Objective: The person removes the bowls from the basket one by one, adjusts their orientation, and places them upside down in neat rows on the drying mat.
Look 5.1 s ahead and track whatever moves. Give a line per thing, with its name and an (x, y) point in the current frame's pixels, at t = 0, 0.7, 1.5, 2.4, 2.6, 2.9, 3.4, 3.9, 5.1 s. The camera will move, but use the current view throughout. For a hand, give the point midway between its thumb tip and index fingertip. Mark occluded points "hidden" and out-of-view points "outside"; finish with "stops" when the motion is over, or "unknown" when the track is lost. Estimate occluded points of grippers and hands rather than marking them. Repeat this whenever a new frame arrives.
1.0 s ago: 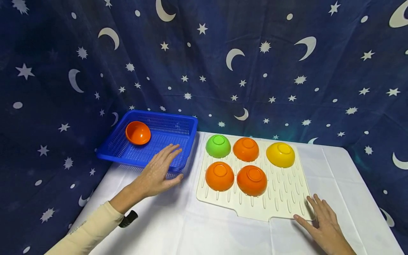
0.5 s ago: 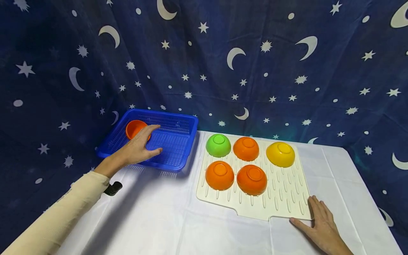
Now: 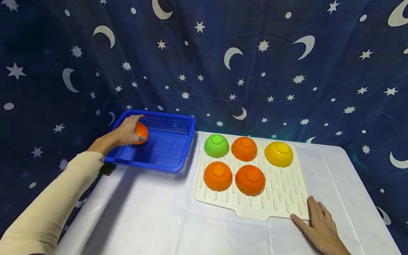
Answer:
orange plastic bowl: (138, 133) (138, 137) (138, 140) (140, 143) (141, 143) (145, 144) (154, 142) (162, 143) (227, 180)

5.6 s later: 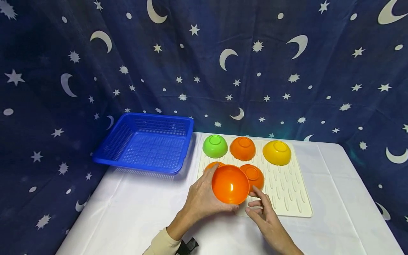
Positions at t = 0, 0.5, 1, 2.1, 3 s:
orange plastic bowl: (230, 185) (241, 196) (262, 205) (290, 190) (286, 191)
left hand: (230, 186) (242, 199) (261, 207) (286, 208) (293, 220)
right hand: (250, 198) (257, 199) (277, 203) (306, 204) (300, 200)

